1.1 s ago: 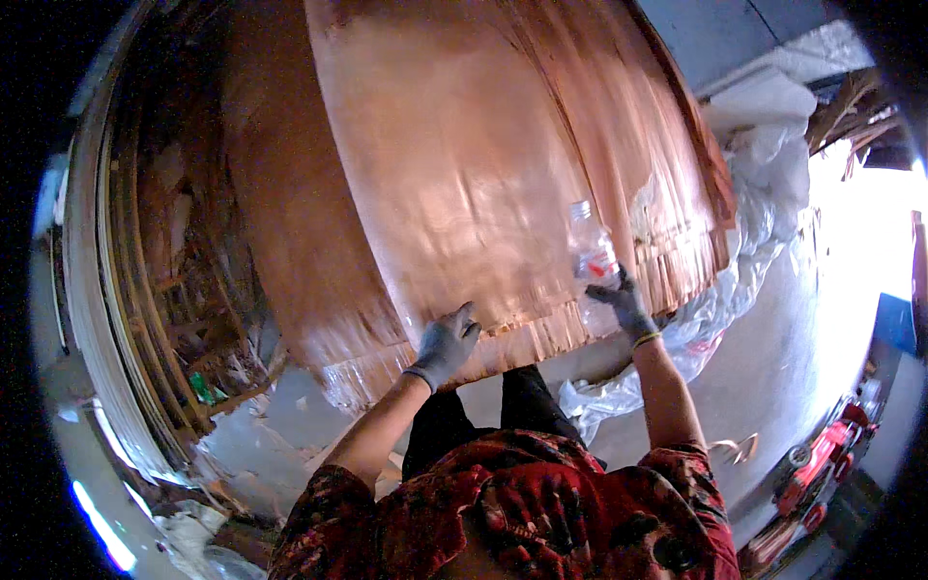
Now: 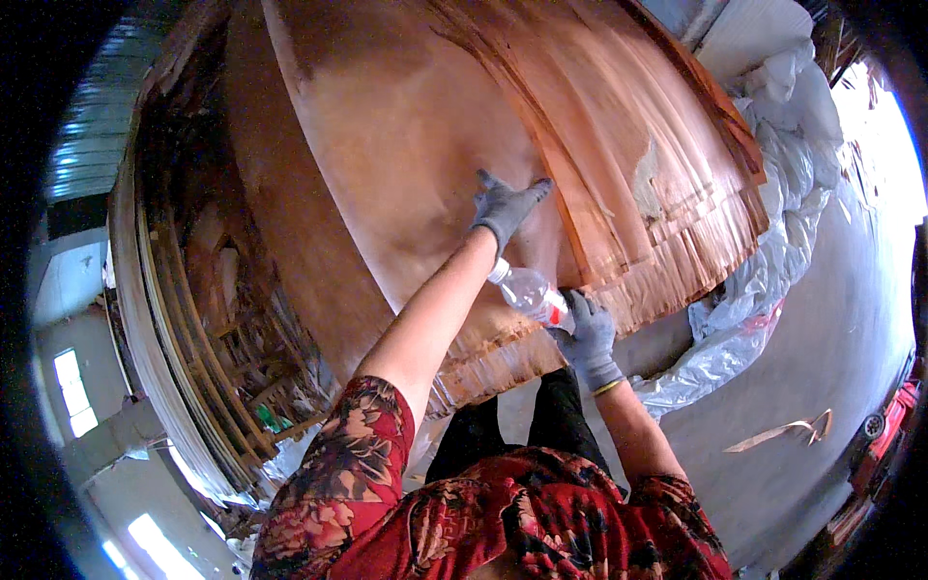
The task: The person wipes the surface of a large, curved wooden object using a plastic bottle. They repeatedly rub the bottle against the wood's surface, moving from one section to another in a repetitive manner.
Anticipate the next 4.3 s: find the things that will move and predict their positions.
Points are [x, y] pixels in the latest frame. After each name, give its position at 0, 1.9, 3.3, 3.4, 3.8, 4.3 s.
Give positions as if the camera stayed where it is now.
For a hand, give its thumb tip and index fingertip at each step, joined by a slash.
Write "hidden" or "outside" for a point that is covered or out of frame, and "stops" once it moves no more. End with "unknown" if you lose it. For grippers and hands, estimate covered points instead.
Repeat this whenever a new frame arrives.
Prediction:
clear plastic bottle with red label: [536, 297] [274, 78] outside outside [283, 158] [180, 16]
thin brown wood veneer sheet: [420, 167] [350, 221] stops
left hand: [550, 187]/[478, 175] [299, 389]/[300, 391] [403, 294]/[417, 280] [406, 291]/[417, 277] [558, 192]/[507, 203] [575, 187]/[514, 195]
right hand: [555, 324]/[567, 292] [289, 83]/[265, 68] unknown

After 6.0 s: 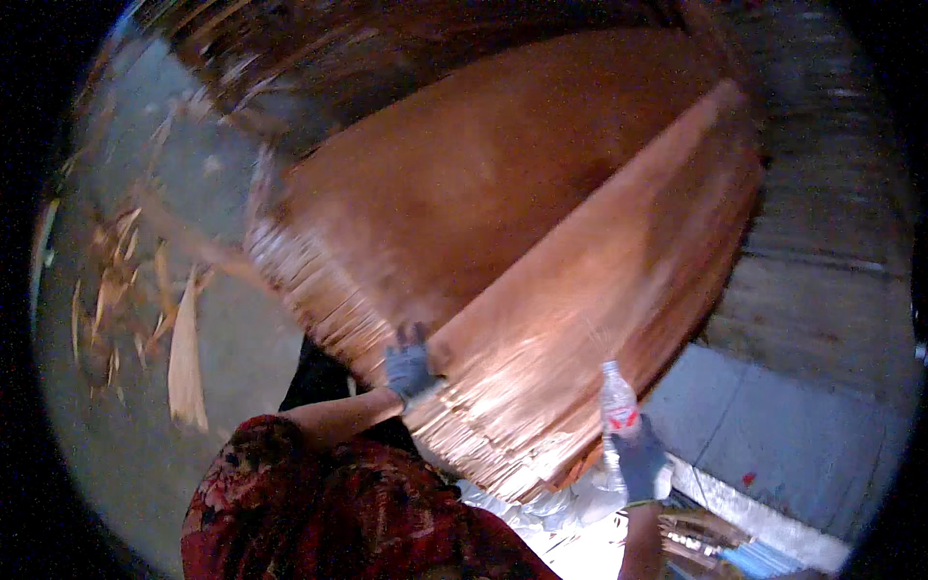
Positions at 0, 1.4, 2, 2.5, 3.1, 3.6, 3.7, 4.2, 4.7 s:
clear plastic bottle with red label: [621, 416] [806, 272] [733, 404] [509, 462] [505, 436] [499, 424] [501, 426] [483, 433] [493, 440]
thin brown wood veneer sheet: [580, 275] [580, 275] [580, 275] [580, 275] [580, 275] [598, 366] [601, 364] [587, 329] [514, 205]
left hand: [446, 386]/[420, 338] [352, 339]/[335, 327] [348, 335]/[352, 325] [414, 383]/[420, 331] [493, 398]/[516, 363] [561, 412]/[553, 366] [557, 412]/[543, 384] [544, 396]/[533, 389] [414, 204]/[407, 207]
right hand: [609, 434]/[635, 416] [790, 289]/[815, 288] [714, 415]/[736, 411] [499, 485]/[523, 481] [494, 442]/[504, 440] [481, 438]/[499, 437] [485, 441]/[502, 437] [474, 447]/[493, 437] [483, 454]/[493, 434]

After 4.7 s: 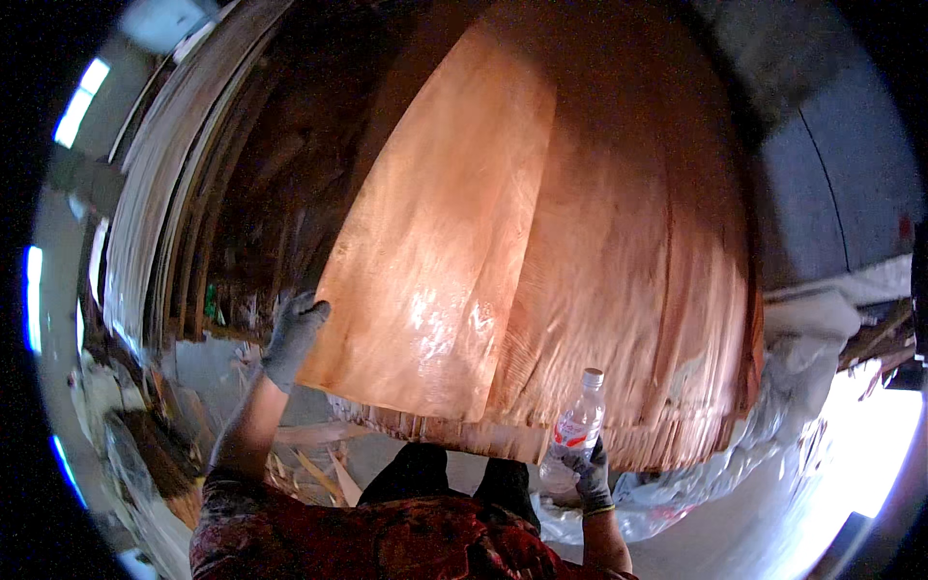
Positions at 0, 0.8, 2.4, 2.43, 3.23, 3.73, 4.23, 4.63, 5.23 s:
clear plastic bottle with red label: [576, 434] [477, 382] [628, 505] [626, 504] [596, 450] [533, 426] [507, 408] [729, 276] [630, 490]
thin brown wood veneer sheet: [435, 232] [407, 212] [407, 212] [407, 212] [407, 212] hidden hidden hidden hidden
thin wood veneer sheet with pale patch: [602, 246] [602, 246] [556, 260] [551, 256] [483, 250] [408, 230] [430, 157] stops
left hand: [322, 310]/[324, 314] [298, 366]/[278, 356] [646, 347]/[616, 314] [641, 344]/[614, 313] [437, 266]/[438, 268] [303, 286]/[306, 281] [292, 342]/[293, 341] [436, 402]/[433, 379] [655, 385]/[635, 335]
right hand: [566, 454]/[578, 427] [486, 412]/[505, 372] [616, 525]/[630, 508] [614, 524]/[628, 507] [586, 476]/[602, 450] [523, 452]/[544, 421] [514, 435]/[534, 408] [725, 300]/[730, 291] [619, 506]/[634, 494]

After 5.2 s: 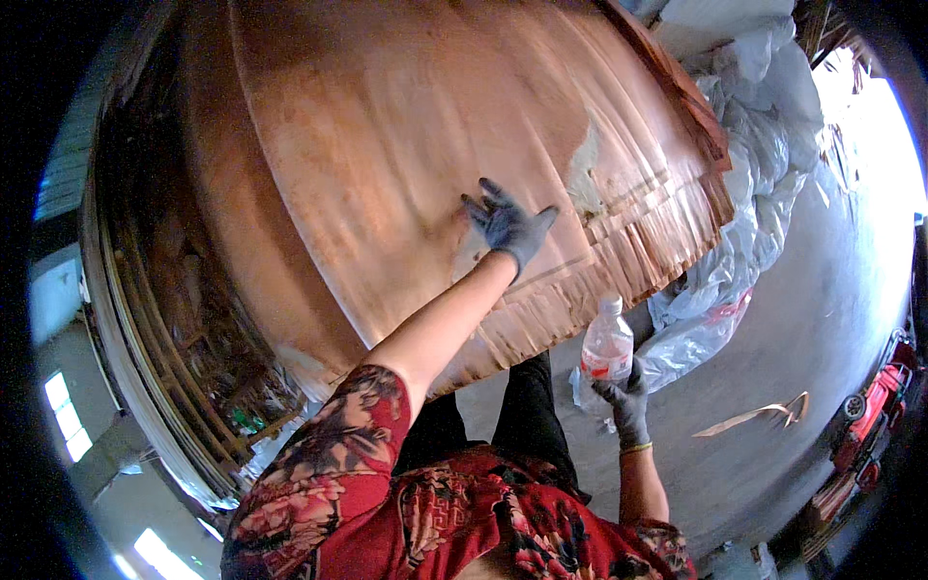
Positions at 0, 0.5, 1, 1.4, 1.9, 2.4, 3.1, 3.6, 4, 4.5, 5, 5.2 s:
clear plastic bottle with red label: [606, 355] [603, 350] [537, 338] [428, 348] [391, 371] [472, 355] [663, 187] [646, 173] [626, 180] [456, 324] [452, 401] [446, 398]
thin wood veneer sheet with pale patch: [406, 159] [397, 158] [309, 213] [247, 278] [271, 281] [245, 175] [245, 175] [245, 175] [245, 175] [245, 175] hidden hidden
thin wood veneer sheet with pale patch: hidden hidden [475, 134] [475, 134] [475, 134] [475, 134] [475, 134] [475, 134] [444, 84] [408, 118] [263, 226] [251, 254]
left hand: [554, 213]/[479, 181] [537, 203]/[503, 177] [268, 323]/[270, 311] [222, 389]/[220, 369] [237, 399]/[234, 390] [373, 328]/[351, 299] [504, 303]/[483, 250] [480, 324]/[448, 280] [489, 152]/[451, 145] [363, 140]/[370, 137] [192, 350]/[196, 333] [205, 388]/[205, 373]
right hand: [599, 384]/[618, 354] [597, 380]/[615, 352] [531, 376]/[549, 333] [431, 384]/[440, 339] [393, 399]/[402, 358] [474, 389]/[487, 347] [662, 200]/[665, 187] [644, 183]/[650, 173] [628, 216]/[653, 196] [498, 339]/[498, 296] [469, 431]/[459, 382] [455, 426]/[452, 385]

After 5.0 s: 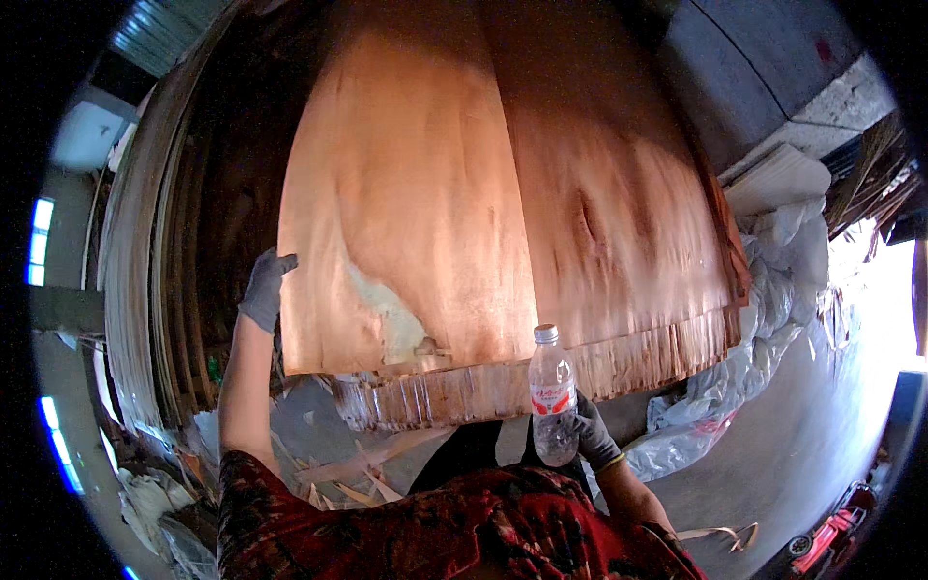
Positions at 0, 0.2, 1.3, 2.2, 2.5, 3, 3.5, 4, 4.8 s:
clear plastic bottle with red label: [552, 397] [544, 396] [643, 384] [692, 302] [700, 303] [684, 303] [679, 310] [683, 332] [690, 367]
thin wood veneer sheet with pale patch: [406, 203] [377, 220] [437, 179] [739, 182] stops
thin wood veneer sheets with dark line: [616, 203] [616, 203] [616, 203] [616, 203] [616, 203] [618, 185] [618, 163] [619, 181] [592, 185]
left hand: [294, 259]/[303, 248] [261, 307]/[267, 293] [470, 340]/[464, 317] [640, 318]/[632, 312] [660, 293]/[652, 289] [745, 214]/[717, 216] [721, 236]/[715, 243] [705, 233]/[698, 241] [566, 224]/[557, 237]
right hand: [570, 418]/[554, 388] [554, 415]/[544, 391] [654, 406]/[643, 373] [690, 305]/[689, 304] [701, 306]/[698, 302] [679, 323]/[691, 305] [676, 331]/[689, 312] [676, 349]/[692, 328] [698, 383]/[683, 363]

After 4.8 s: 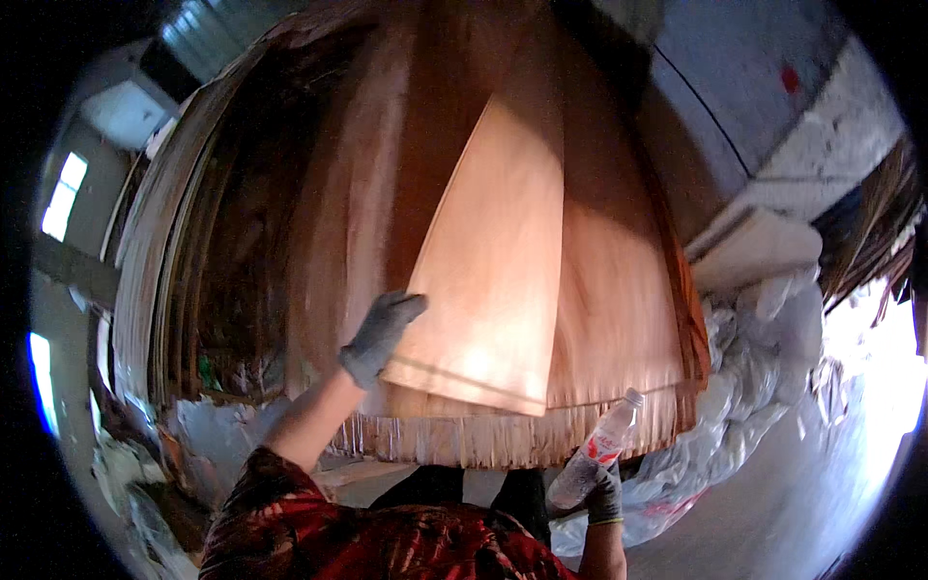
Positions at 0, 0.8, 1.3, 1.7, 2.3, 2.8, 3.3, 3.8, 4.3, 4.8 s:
clear plastic bottle with red label: [597, 451] [500, 357] [525, 243] [395, 399] [468, 77] [496, 247] [665, 69] [656, 199] [768, 253] [682, 276]
thin wood veneer sheets with dark line: [493, 261] [381, 259] [368, 268] stops
left hand: [426, 300]/[427, 310] [281, 357]/[283, 365] [325, 370]/[299, 358] [385, 391]/[397, 379] [378, 438]/[379, 422] [359, 515]/[362, 513] [346, 480]/[348, 475] [345, 473]/[348, 467] [381, 486]/[381, 480] [438, 456]/[435, 432]
right hand: [598, 469]/[595, 445] [524, 393]/[513, 332] [535, 273]/[537, 213] [411, 441]/[416, 383] [469, 112]/[482, 86] [517, 273]/[528, 221] [682, 99]/[688, 56] [687, 235]/[688, 189] [794, 265]/[801, 225] [706, 314]/[722, 273]

